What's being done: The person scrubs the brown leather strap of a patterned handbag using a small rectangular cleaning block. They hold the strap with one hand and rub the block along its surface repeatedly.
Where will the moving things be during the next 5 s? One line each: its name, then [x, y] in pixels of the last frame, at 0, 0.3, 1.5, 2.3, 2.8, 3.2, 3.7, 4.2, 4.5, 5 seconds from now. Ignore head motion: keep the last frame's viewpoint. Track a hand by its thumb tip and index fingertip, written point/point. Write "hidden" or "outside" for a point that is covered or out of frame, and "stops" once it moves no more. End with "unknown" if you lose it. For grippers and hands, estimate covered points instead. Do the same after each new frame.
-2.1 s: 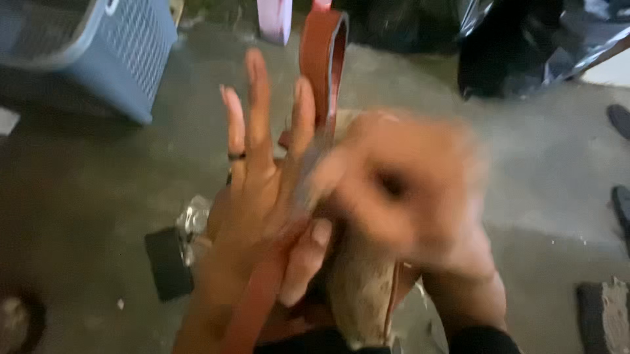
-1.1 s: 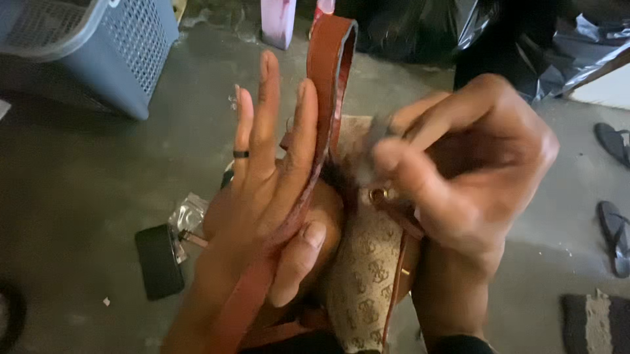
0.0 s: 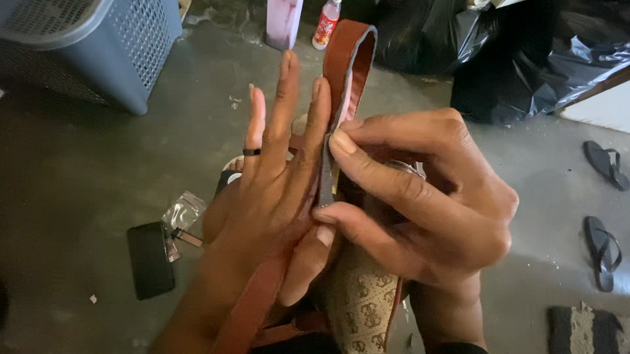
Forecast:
small rectangular cleaning block: [329, 172] [330, 178] [366, 96] [326, 164] [370, 112] [372, 116] [317, 178] [328, 163] [364, 127] [318, 201]
patterned handbag with brown leather strap: [362, 280] [364, 280] [371, 250] [364, 283] [367, 255] [369, 259] [360, 289] [368, 286] [376, 263] [365, 287]
left hand: [356, 207]/[325, 85] [341, 224]/[331, 92] [343, 184]/[360, 117] [336, 201]/[340, 125] [334, 216]/[363, 133] [329, 200]/[356, 135] [346, 195]/[353, 113] [341, 175]/[354, 108] [343, 199]/[355, 116] [332, 171]/[349, 116]
right hand: [316, 202]/[342, 143] [317, 189]/[322, 185] [347, 113]/[383, 92] [314, 191]/[319, 204] [352, 144]/[366, 130] [353, 147]/[330, 168] [354, 147]/[333, 154] [320, 215]/[308, 211] [355, 139]/[357, 127] [367, 230]/[318, 213]

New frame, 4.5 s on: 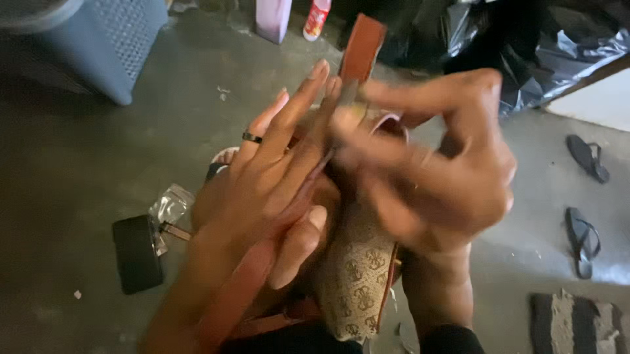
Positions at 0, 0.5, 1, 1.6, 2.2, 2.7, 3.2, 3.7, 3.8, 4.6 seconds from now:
small rectangular cleaning block: [346, 110] [299, 185] [343, 116] [328, 136] [379, 90] [362, 105] [281, 182] [324, 104] [314, 131] [284, 174]
patterned handbag with brown leather strap: [360, 251] [350, 275] [358, 253] [355, 259] [353, 235] [351, 237] [335, 281] [350, 246] [343, 263] [337, 289]
left hand: [326, 187]/[338, 101] [316, 158]/[333, 103] [319, 201]/[348, 137] [321, 176]/[339, 115] [307, 218]/[335, 111] [299, 209]/[328, 111] [301, 206]/[322, 101] [311, 168]/[325, 98] [311, 173]/[327, 99] [300, 171]/[310, 104]
right hand: [337, 123]/[339, 111] [348, 214]/[299, 199] [339, 144]/[324, 163] [326, 187]/[303, 201] [375, 122]/[392, 106] [365, 128]/[378, 112] [299, 183]/[295, 198] [320, 161]/[303, 178] [309, 140]/[319, 136] [283, 196]/[288, 211]

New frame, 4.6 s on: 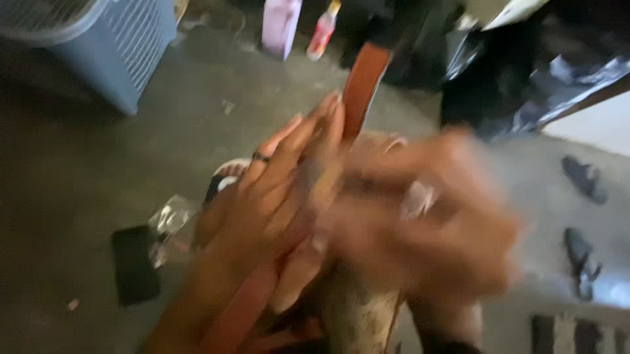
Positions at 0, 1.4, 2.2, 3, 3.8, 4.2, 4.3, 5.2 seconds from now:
small rectangular cleaning block: [315, 182] [361, 137] [314, 204] [365, 127] [314, 208] [382, 117] [383, 108] [365, 138]
patterned handbag with brown leather strap: [360, 300] [365, 265] [357, 301] [360, 252] [359, 298] [371, 260] [371, 256] [359, 261]
left hand: [325, 177]/[335, 111] [336, 190]/[353, 115] [327, 187]/[345, 116] [334, 187]/[348, 110] [342, 195]/[355, 118] [331, 176]/[351, 117] [322, 206]/[352, 111] [326, 189]/[331, 100]
right hand: [314, 204]/[317, 220] [376, 160]/[386, 153] [364, 142]/[368, 150] [351, 168]/[352, 174] [343, 194]/[333, 200] [377, 125]/[385, 128] [381, 130]/[389, 126] [340, 165]/[350, 166]

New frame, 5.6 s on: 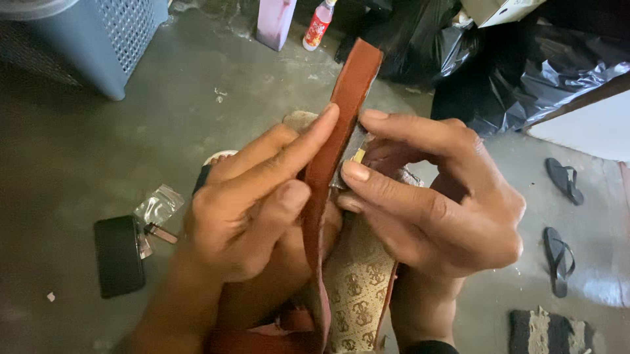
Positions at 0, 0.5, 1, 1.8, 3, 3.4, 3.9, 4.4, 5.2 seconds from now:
small rectangular cleaning block: [352, 155] [345, 148] [386, 160] [386, 138] [354, 228] [372, 171] [348, 199] [366, 173] [370, 167]
patterned handbag with brown leather strap: [358, 265] [350, 266] [367, 273] [358, 258] [371, 266] [372, 252] stops
left hand: [293, 181]/[326, 111] [318, 152]/[319, 82] [362, 125]/[362, 146] [351, 134]/[366, 155] [347, 159]/[347, 161] [356, 140]/[352, 168] [360, 143]/[351, 171] [361, 141]/[352, 178] [352, 136]/[342, 171]
right hand: [347, 174]/[353, 170] [338, 173]/[345, 172] [385, 171]/[384, 177] [392, 153]/[398, 159] [357, 223]/[379, 220] [401, 143]/[397, 166] [389, 150]/[396, 166] [367, 171]/[364, 186] [377, 160]/[380, 172]

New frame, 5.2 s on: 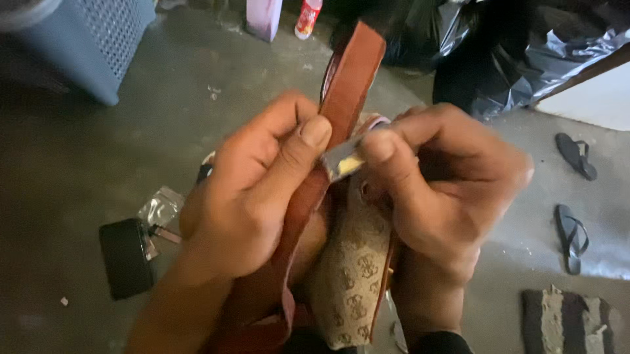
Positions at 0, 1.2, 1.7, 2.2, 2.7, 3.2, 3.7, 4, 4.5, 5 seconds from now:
small rectangular cleaning block: [346, 158] [354, 145] [310, 212] [352, 157] [313, 220] [347, 164] [320, 213] [350, 148] [311, 217] [317, 197]
patterned handbag with brown leather strap: [352, 256] [351, 244] [344, 269] [350, 243] [345, 269] [349, 246] [350, 268] [346, 241] [343, 267] [341, 250]
left hand: [320, 127]/[314, 166] [318, 141]/[320, 170] [317, 141]/[312, 170] [319, 141]/[319, 172] [315, 141]/[316, 169] [315, 141]/[317, 169] [317, 149]/[319, 181] [317, 147]/[315, 178] [314, 147]/[307, 184] [315, 142]/[309, 178]
right hand: [352, 151]/[358, 164] [380, 122]/[394, 139] [310, 197]/[336, 201] [379, 125]/[396, 145] [316, 210]/[329, 205] [373, 130]/[387, 157] [315, 207]/[330, 205] [380, 119]/[390, 148] [304, 219]/[313, 215] [357, 153]/[375, 173]

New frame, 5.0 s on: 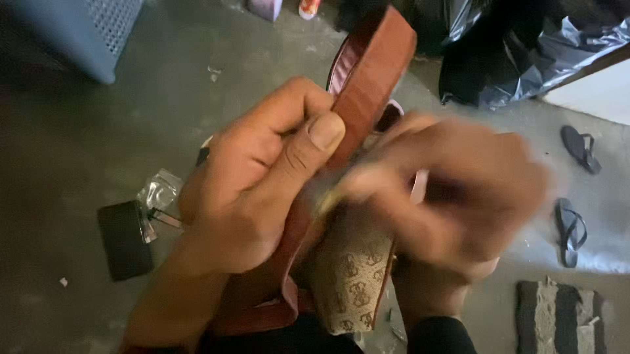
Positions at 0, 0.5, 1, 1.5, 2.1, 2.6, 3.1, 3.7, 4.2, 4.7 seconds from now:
small rectangular cleaning block: [330, 192] [498, 87] [423, 93] [394, 185] [295, 239] [283, 230] [301, 183] [329, 112] [289, 176] [401, 48]
patterned handbag with brown leather strap: [354, 248] [367, 246] [356, 236] [344, 226] [346, 297] [347, 290] [354, 266] [356, 257] [369, 267] [373, 246]
left hand: [330, 133]/[321, 172] [324, 134]/[326, 166] [276, 106]/[308, 163] [281, 114]/[264, 170] [309, 122]/[285, 184] [289, 114]/[273, 173] [293, 114]/[285, 168] [279, 117]/[296, 185] [277, 94]/[299, 164] [326, 120]/[308, 181]
right hand: [374, 146]/[391, 167] [471, 74]/[424, 112] [453, 78]/[442, 108] [416, 162]/[442, 152] [299, 244]/[320, 248] [286, 236]/[338, 247] [313, 181]/[347, 208] [339, 118]/[357, 163] [343, 122]/[368, 169] [432, 49]/[425, 109]

